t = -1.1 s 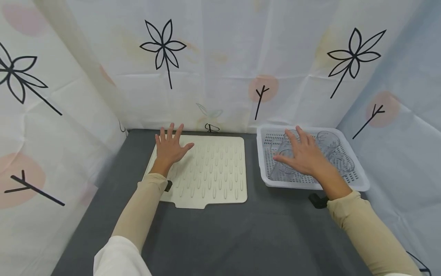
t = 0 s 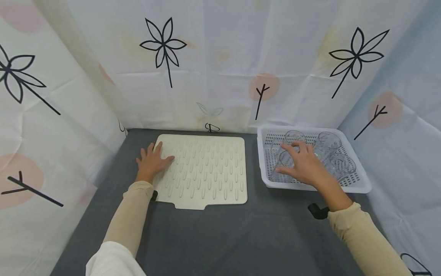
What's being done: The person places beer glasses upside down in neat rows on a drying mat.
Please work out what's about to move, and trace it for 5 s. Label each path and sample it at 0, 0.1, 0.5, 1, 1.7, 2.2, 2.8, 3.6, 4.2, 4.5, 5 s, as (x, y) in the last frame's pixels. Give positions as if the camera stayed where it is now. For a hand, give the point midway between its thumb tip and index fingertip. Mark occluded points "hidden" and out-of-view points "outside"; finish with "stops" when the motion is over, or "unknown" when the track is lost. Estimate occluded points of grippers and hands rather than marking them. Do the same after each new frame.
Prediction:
clear beer glass with handle: (283, 166) (283, 166) (283, 166) (281, 165) (284, 162) (285, 152) (280, 145) (268, 136) (253, 139) (244, 141) (230, 144)
right hand: (279, 158) (278, 159) (278, 161) (279, 161) (282, 156) (290, 147) (288, 143) (278, 137) (264, 140) (255, 143) (241, 146)

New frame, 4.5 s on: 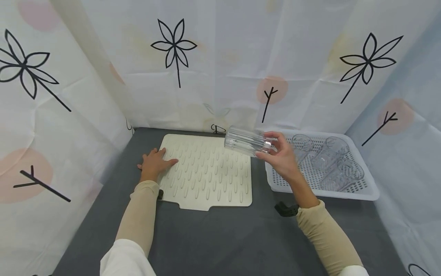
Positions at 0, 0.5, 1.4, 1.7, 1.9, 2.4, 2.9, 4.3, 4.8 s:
clear beer glass with handle: (249, 142) (235, 144) (218, 147) (210, 149) (207, 150) (201, 151) (196, 152) (191, 147) (189, 147)
right hand: (260, 145) (246, 147) (227, 149) (219, 150) (215, 151) (208, 152) (203, 152) (197, 147) (195, 148)

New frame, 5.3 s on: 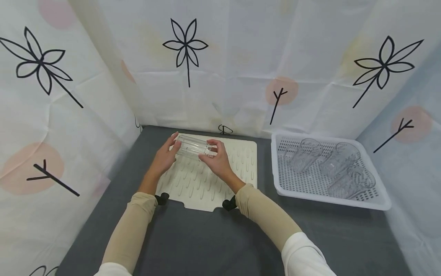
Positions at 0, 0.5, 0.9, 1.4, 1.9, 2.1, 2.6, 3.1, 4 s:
clear beer glass with handle: (196, 146) (194, 147) (194, 145) (193, 145) (193, 145) (194, 145) (197, 143) (196, 142) (189, 138)
left hand: (177, 137) (179, 137) (181, 135) (187, 136) (186, 134) (174, 132) (165, 149) (166, 155) unknown
right hand: (202, 149) (201, 149) (198, 149) (197, 150) (196, 151) (197, 150) (199, 149) (197, 147) (190, 142)

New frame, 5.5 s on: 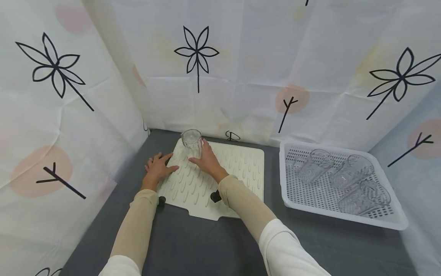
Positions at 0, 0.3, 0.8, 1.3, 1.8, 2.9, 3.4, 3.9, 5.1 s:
right hand: (195, 148) (197, 148) (200, 148) (205, 149) (210, 148) unknown

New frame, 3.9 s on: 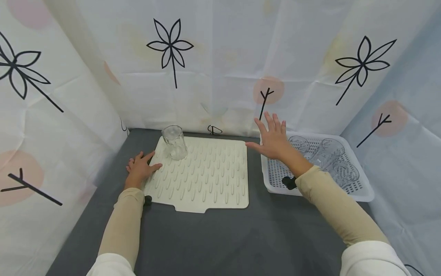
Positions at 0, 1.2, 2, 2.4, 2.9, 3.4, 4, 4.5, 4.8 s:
clear beer glass with handle: (296, 149) (296, 149) (290, 152) (290, 152) (290, 152) (290, 151) (288, 144) (287, 135) (285, 134)
right hand: (251, 131) (281, 141) (287, 150) (287, 153) (288, 152) (289, 147) (289, 139) (294, 131) (293, 130)

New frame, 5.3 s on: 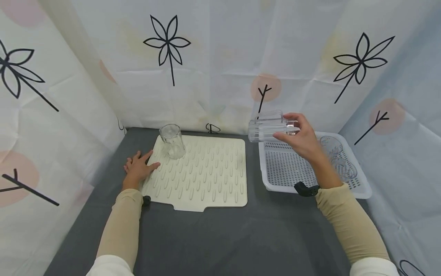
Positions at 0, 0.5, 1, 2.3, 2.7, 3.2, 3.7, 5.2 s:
clear beer glass with handle: (271, 128) (256, 128) (245, 132) (221, 138) (218, 139) (217, 139) (216, 140) (211, 143)
right hand: (279, 125) (263, 126) (253, 130) (227, 135) (224, 137) (223, 136) (223, 138) (219, 144)

